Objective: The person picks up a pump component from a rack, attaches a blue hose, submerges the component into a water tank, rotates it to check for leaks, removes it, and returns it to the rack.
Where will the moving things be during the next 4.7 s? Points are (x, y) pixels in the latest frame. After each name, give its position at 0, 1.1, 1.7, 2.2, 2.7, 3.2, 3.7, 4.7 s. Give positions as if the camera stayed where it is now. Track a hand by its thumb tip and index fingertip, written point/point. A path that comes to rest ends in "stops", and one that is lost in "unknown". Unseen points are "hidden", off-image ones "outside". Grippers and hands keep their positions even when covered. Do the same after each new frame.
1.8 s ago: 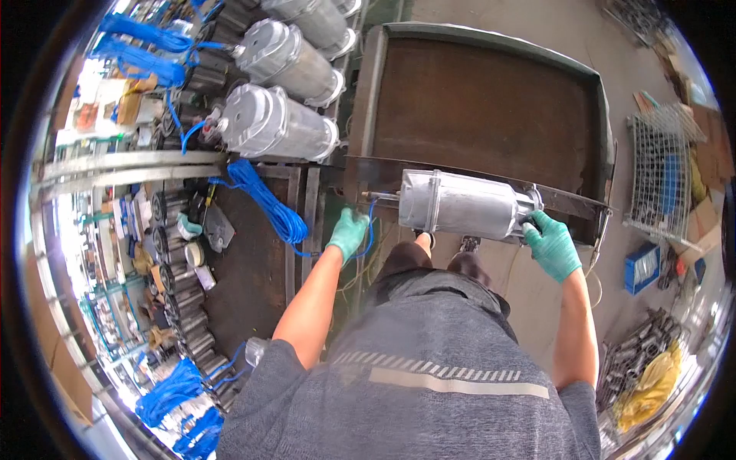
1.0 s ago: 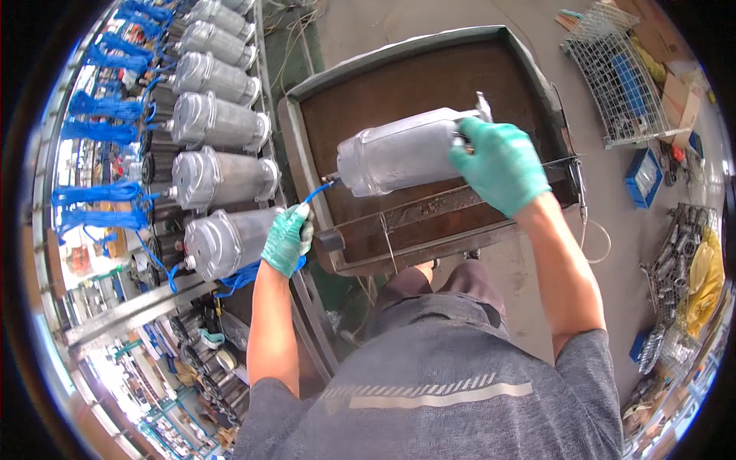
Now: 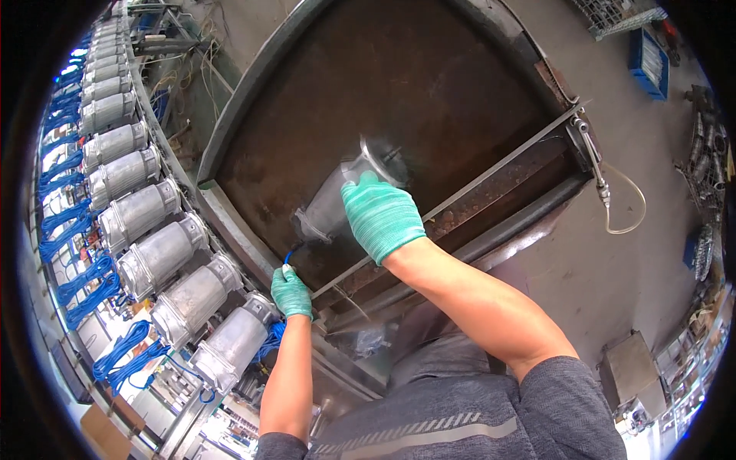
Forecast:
silver cylindrical pump motor: (339, 198) (329, 199) (328, 201) (329, 204) (328, 204) (327, 202) (328, 204) (331, 362)
left hand: (285, 266)/(291, 273) (282, 267)/(291, 273) (281, 266)/(291, 273) (281, 265)/(290, 272) (281, 265)/(290, 273) (280, 265)/(289, 271) (282, 267)/(290, 274) (253, 385)/(265, 379)
right hand: (360, 201)/(358, 196) (357, 205)/(355, 200) (354, 206)/(353, 201) (355, 204)/(353, 200) (356, 201)/(354, 199) (355, 201)/(353, 198) (353, 195)/(350, 188) (383, 303)/(395, 284)

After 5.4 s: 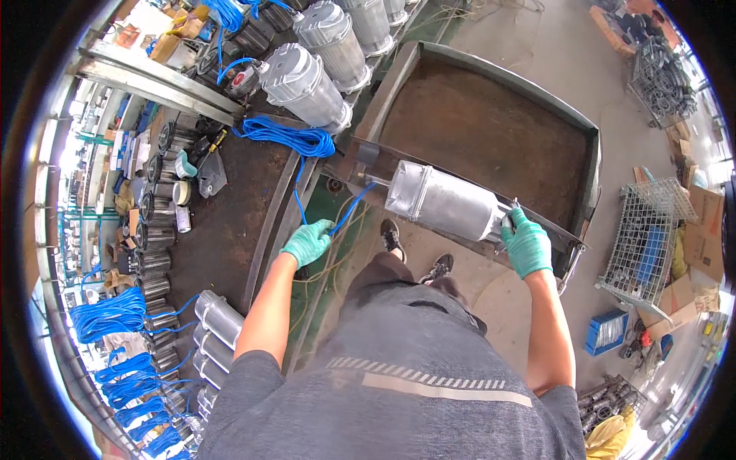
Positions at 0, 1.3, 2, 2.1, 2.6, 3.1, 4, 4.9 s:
short metal air fitting: (377, 181) (378, 182) (384, 179) (385, 180) (380, 179) (378, 179) (384, 181) (361, 158)
left hand: (327, 237)/(330, 225) (377, 181)/(373, 180) (380, 178)/(383, 170) (383, 173)/(384, 170) (375, 193)/(377, 172) (374, 170)/(377, 169) (377, 174)/(378, 182) (394, 189)/(391, 169)
right hand: (505, 219)/(511, 215) (506, 235)/(514, 238) (509, 225)/(517, 229) (509, 225)/(517, 230) (510, 225)/(517, 230) (510, 223)/(518, 229) (511, 224)/(519, 230) (510, 234)/(522, 232)

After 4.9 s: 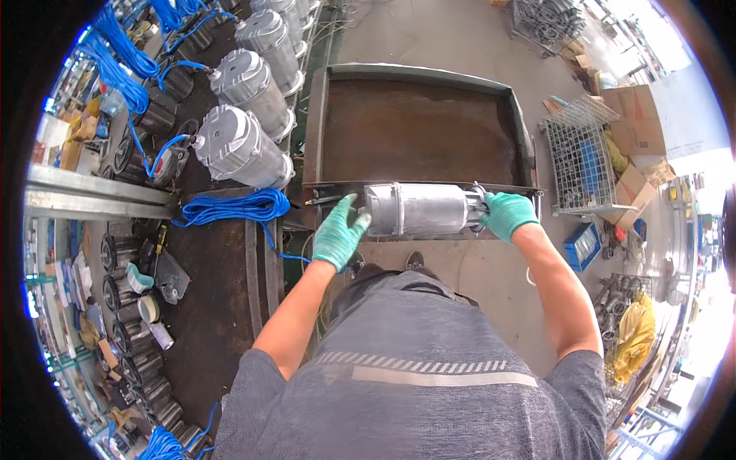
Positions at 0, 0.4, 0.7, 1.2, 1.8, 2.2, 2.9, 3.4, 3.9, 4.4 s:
small metal hand tool: hidden hidden hidden hidden (488, 211) (481, 196) (484, 194) (483, 196) (480, 193) (505, 198)
left hand: (366, 216)/(353, 199) (385, 224)/(372, 194) (382, 223)/(366, 195) (383, 221)/(368, 190) (379, 221)/(365, 193) (380, 221)/(366, 192) (379, 222)/(364, 192) stops
right hand: (483, 212)/(491, 206) (482, 218)/(483, 217) (473, 213)/(490, 215) (488, 212)/(486, 212) (480, 222)/(493, 218) (488, 211)/(486, 201) (485, 211)/(492, 205) (487, 212)/(492, 200) (486, 213)/(483, 203) (513, 208)/(516, 202)

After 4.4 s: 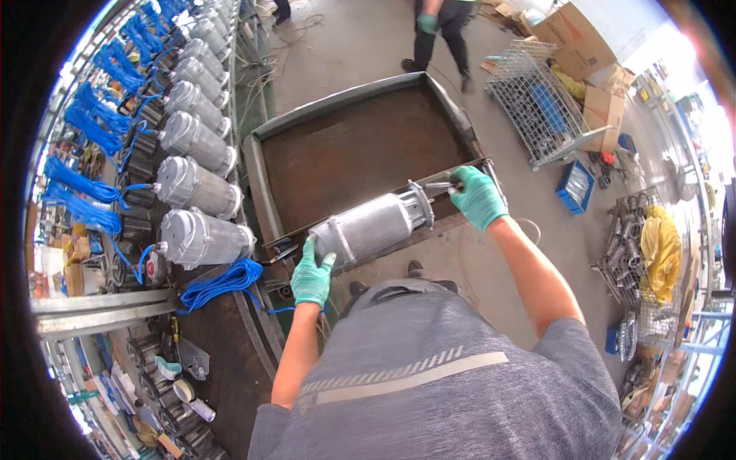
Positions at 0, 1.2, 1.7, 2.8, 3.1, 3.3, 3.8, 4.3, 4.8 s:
silver cylindrical pump motor: (368, 228) (378, 227) (372, 235) (286, 409) (287, 414) (284, 416) stops
coiled blue cable: (221, 284) (224, 286) (187, 354) outside outside outside outside outside outside
left hand: (333, 257)/(313, 235) (240, 275)/(238, 287) (185, 378)/(178, 361) unknown
right hand: (454, 191)/(455, 184) (429, 179)/(430, 182) (413, 197)/(412, 196) (310, 390)/(316, 394) (309, 400)/(317, 403) (304, 403)/(312, 405) (314, 376)/(320, 373) (348, 269)/(356, 277) (381, 253)/(389, 261)

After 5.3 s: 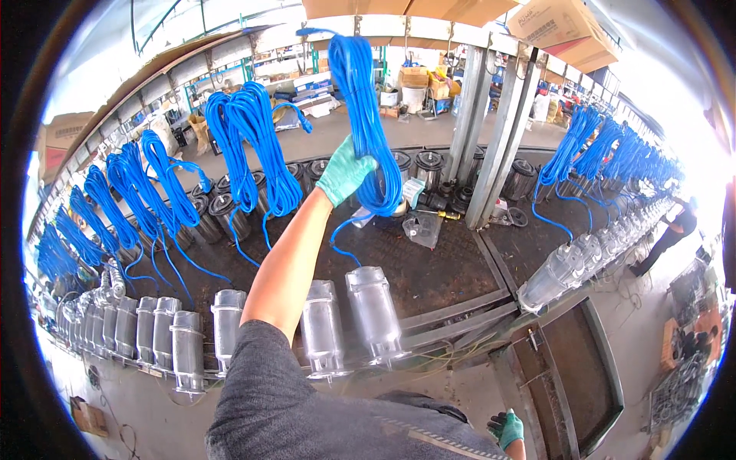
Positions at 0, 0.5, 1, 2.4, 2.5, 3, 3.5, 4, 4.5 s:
coiled blue cable: (365, 124) (354, 147) (366, 133) stops
coiled blue cable: (567, 147) (567, 147) (567, 147) (567, 147) (567, 147) (567, 147) (554, 146) (567, 156) (558, 169)
left hand: (376, 164)/(376, 140) (374, 194)/(371, 160) (379, 168)/(376, 141) (355, 247)/(346, 234) (363, 261)/(356, 247) (511, 190)/(511, 182) (547, 170)/(534, 152) (567, 177)/(562, 169) (574, 177)/(570, 157)
right hand: (511, 409)/(499, 415) (512, 413)/(501, 418) (508, 410)/(496, 416) outside outside outside (513, 446)/(509, 445) (522, 438)/(517, 439) (506, 453)/(501, 454)

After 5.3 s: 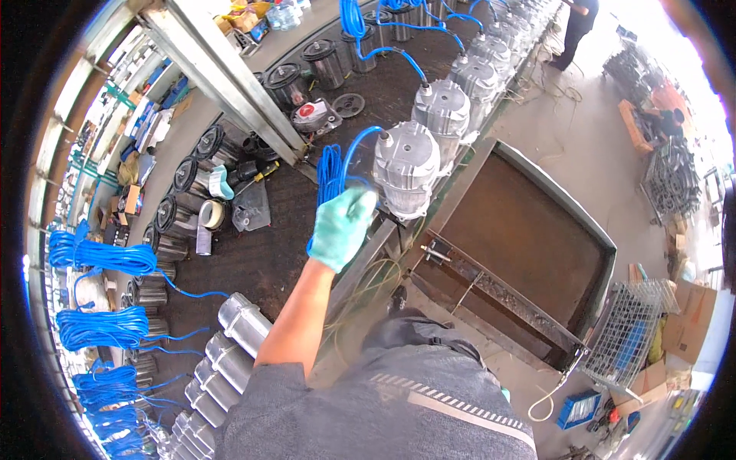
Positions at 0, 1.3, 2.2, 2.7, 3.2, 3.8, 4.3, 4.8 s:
silver cylindrical pump motor: (406, 168) (450, 295) (485, 308) (472, 300) (468, 296) (487, 308) (490, 311) (493, 312)
coiled blue cable: (330, 190) (332, 210) stops
small metal hand tool: hidden hidden hidden hidden (563, 361) (549, 336) (542, 329) (546, 329)
left hand: (371, 197)/(365, 192) (390, 239)/(403, 266) (438, 273)/(435, 274) (457, 289)/(450, 266) (457, 288)/(464, 260) (462, 292)/(468, 264) (464, 295)/(468, 267) (466, 297)/(471, 266)
right hand: (489, 386)/(488, 387) (514, 313)/(507, 313) (538, 328)/(534, 335) (547, 365)/(548, 370) (557, 365)/(561, 368) (549, 348)/(550, 342) (540, 344)/(542, 339) (545, 336)/(548, 339)

